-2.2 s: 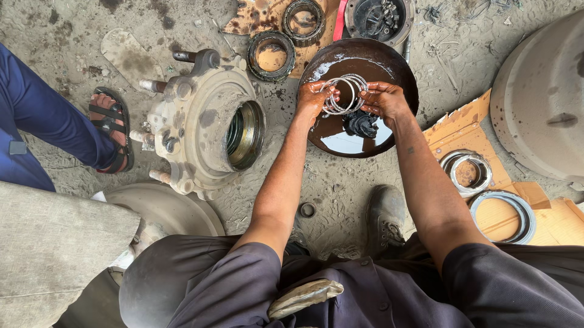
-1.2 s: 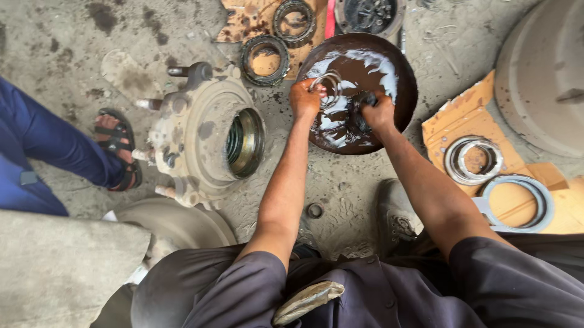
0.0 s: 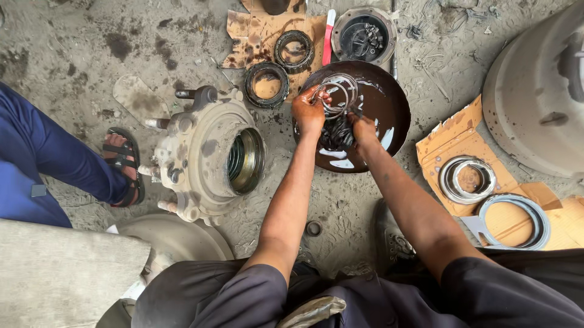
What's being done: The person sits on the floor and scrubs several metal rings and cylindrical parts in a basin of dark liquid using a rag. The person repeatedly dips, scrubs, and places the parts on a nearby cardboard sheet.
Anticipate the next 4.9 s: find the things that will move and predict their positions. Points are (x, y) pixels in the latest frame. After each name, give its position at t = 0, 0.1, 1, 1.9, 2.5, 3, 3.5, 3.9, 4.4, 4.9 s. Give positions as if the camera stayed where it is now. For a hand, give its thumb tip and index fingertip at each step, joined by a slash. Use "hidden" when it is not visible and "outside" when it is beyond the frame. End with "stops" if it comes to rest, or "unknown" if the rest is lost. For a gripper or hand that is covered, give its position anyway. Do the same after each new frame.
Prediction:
bunch of thin silver metal rings: (337, 95) (333, 99) hidden (335, 107) (329, 110) (330, 112) (330, 113) (329, 110) (331, 110) (329, 121)
dark wet rag: (341, 130) (345, 132) (335, 115) (356, 129) (355, 123) (356, 124) (360, 123) (351, 120) stops
left hand: (323, 97)/(325, 92) (320, 98)/(320, 90) (326, 111)/(328, 100) (325, 104)/(325, 102) (319, 106)/(316, 100) (323, 109)/(318, 103) (321, 112)/(318, 106) (319, 109)/(316, 101) (321, 109)/(317, 101) (333, 115)/(329, 111)
right hand: (352, 117)/(349, 118) (358, 114)/(354, 115) (336, 105)/(343, 97) (353, 104)/(354, 103) (350, 106)/(349, 107) (349, 106)/(350, 105) (352, 107)/(351, 107) (341, 114)/(348, 108) (340, 117)/(344, 112) (341, 123)/(342, 117)

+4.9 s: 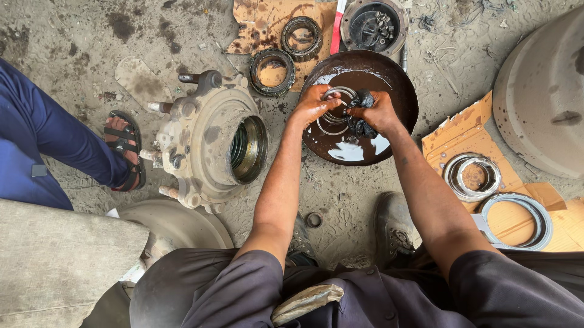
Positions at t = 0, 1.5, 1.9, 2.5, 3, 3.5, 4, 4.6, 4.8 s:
bunch of thin silver metal rings: (336, 109) (345, 93) (337, 100) (336, 101) (334, 105) (336, 104) (344, 92) (333, 85) (334, 85)
dark wet rag: (362, 113) (359, 95) (361, 112) (357, 122) (364, 124) (353, 91) (363, 93) (357, 100) (349, 104)
left hand: (341, 103)/(337, 98) (342, 93)/(342, 98) (327, 87)/(331, 91) (333, 90)/(335, 93) (333, 96)/(334, 100) (333, 105)/(336, 105) (344, 94)/(347, 92) (331, 84)/(333, 85) (333, 86)/(336, 84)
right hand: (349, 112)/(351, 106) (361, 83)/(367, 88) (354, 112)/(373, 97) (349, 141)/(351, 108) (370, 108)/(371, 103) (346, 90)/(352, 81) (367, 84)/(370, 85) (361, 91)/(359, 86) (349, 95)/(349, 91)

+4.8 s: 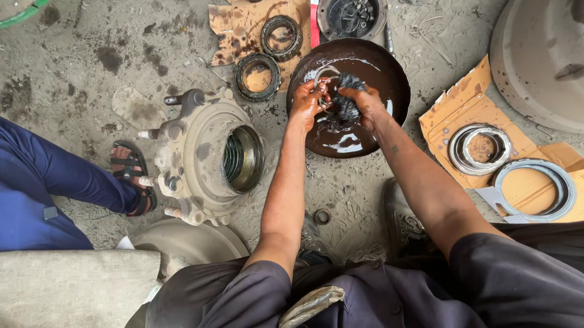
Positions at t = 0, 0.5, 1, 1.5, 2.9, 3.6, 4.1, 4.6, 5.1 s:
bunch of thin silver metal rings: (328, 84) (338, 89) (316, 81) (319, 83) (358, 76) outside (553, 198) (540, 184) (520, 188)
dark wet rag: (347, 99) (355, 86) (348, 116) (345, 126) (345, 126) (345, 126) (345, 126) (345, 126) (333, 118)
left hand: (326, 85)/(329, 82) (326, 86)/(326, 76) (299, 79)/(304, 73) (309, 81)/(310, 71) (325, 74)/(326, 73) (348, 96)/(347, 91) (358, 100)/(356, 92) (346, 92)/(346, 81) (333, 120)/(341, 106)
right hand: (344, 92)/(344, 87) (344, 89)/(352, 78) (345, 109)/(358, 104) (335, 78)/(342, 69) (370, 63)/(379, 71) outside (556, 205)/(557, 213) (548, 191)/(555, 198) (400, 104)/(393, 96)

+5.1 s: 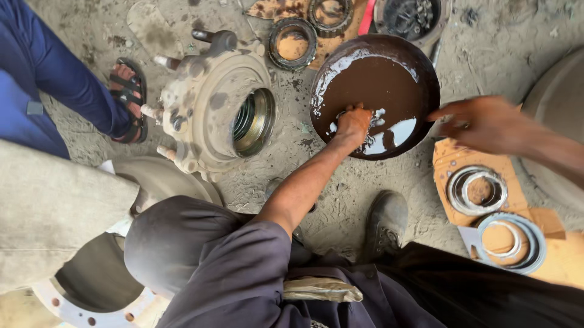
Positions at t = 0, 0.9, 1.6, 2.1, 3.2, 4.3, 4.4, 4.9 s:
dark wet rag: (354, 120) (371, 107) (373, 136) (373, 140) hidden (392, 103) (390, 97) (399, 122)
dark cylindrical metal sleeve: hidden hidden hidden outside (391, 113) (398, 110) (400, 105) (384, 113)
left hand: (357, 122)/(370, 111) (363, 85)/(365, 80) outside outside (382, 133)/(385, 94) (386, 134)/(399, 104) (384, 137)/(400, 103) (365, 136)/(375, 88)
right hand: (446, 132)/(438, 121) (372, 109)/(384, 96) (377, 142)/(372, 130) (384, 142)/(380, 139) (392, 123)/(402, 104) (388, 114)/(414, 96) (388, 106)/(410, 93) (395, 129)/(401, 123)

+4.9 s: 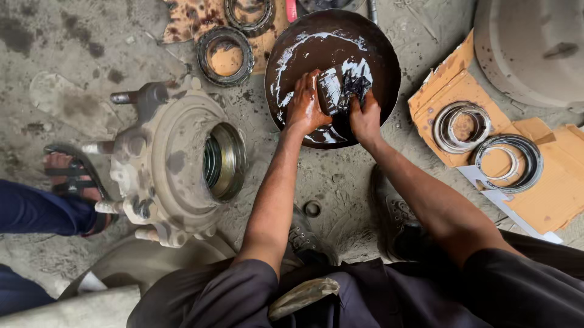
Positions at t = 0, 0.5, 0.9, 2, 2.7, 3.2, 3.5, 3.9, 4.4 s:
dark wet rag: (357, 88) (329, 67) (358, 99) (338, 100) (347, 97) (330, 71) (351, 89) (346, 88) (340, 89)
dark cylindrical metal sleeve: (332, 92) (326, 99) (329, 95) (328, 94) (324, 96) (324, 96) (330, 97) (323, 99) (323, 100)
left hand: (329, 119)/(316, 71) (328, 122)/(313, 80) (328, 125)/(311, 79) (332, 119)/(308, 73) (327, 123)/(309, 75) (326, 122)/(309, 78) (327, 126)/(311, 80) (321, 127)/(301, 79) (321, 122)/(304, 77)
right hand: (354, 98)/(357, 90) (334, 70)/(339, 62) (356, 96)/(361, 96) (336, 117)/(338, 102) (348, 107)/(353, 92) (334, 81)/(335, 66) (350, 95)/(350, 89) (351, 113)/(343, 77) (338, 96)/(336, 78)

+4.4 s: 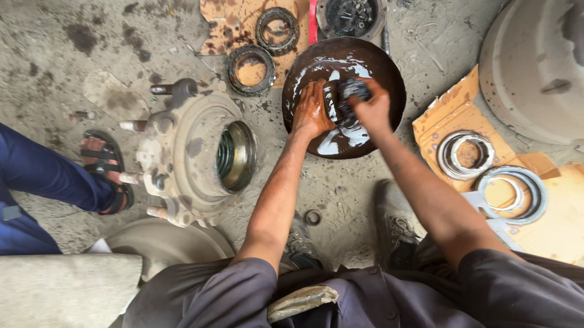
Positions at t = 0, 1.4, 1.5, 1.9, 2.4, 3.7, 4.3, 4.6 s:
dark wet rag: (353, 94) (345, 100) (344, 98) (358, 98) (360, 109) (334, 105) (341, 88) (334, 84)
left hand: (331, 124)/(320, 79) (328, 116)/(322, 85) (330, 113)/(323, 84) (335, 141)/(313, 93) (337, 136)/(318, 88) (321, 124)/(320, 87) (331, 128)/(317, 89) (323, 108)/(315, 84)
right hand: (350, 100)/(351, 83) (332, 121)/(336, 98) (338, 117)/(335, 93) (362, 105)/(364, 87) (360, 117)/(363, 106) (333, 133)/(329, 108) (348, 97)/(350, 82) (333, 102)/(329, 81)

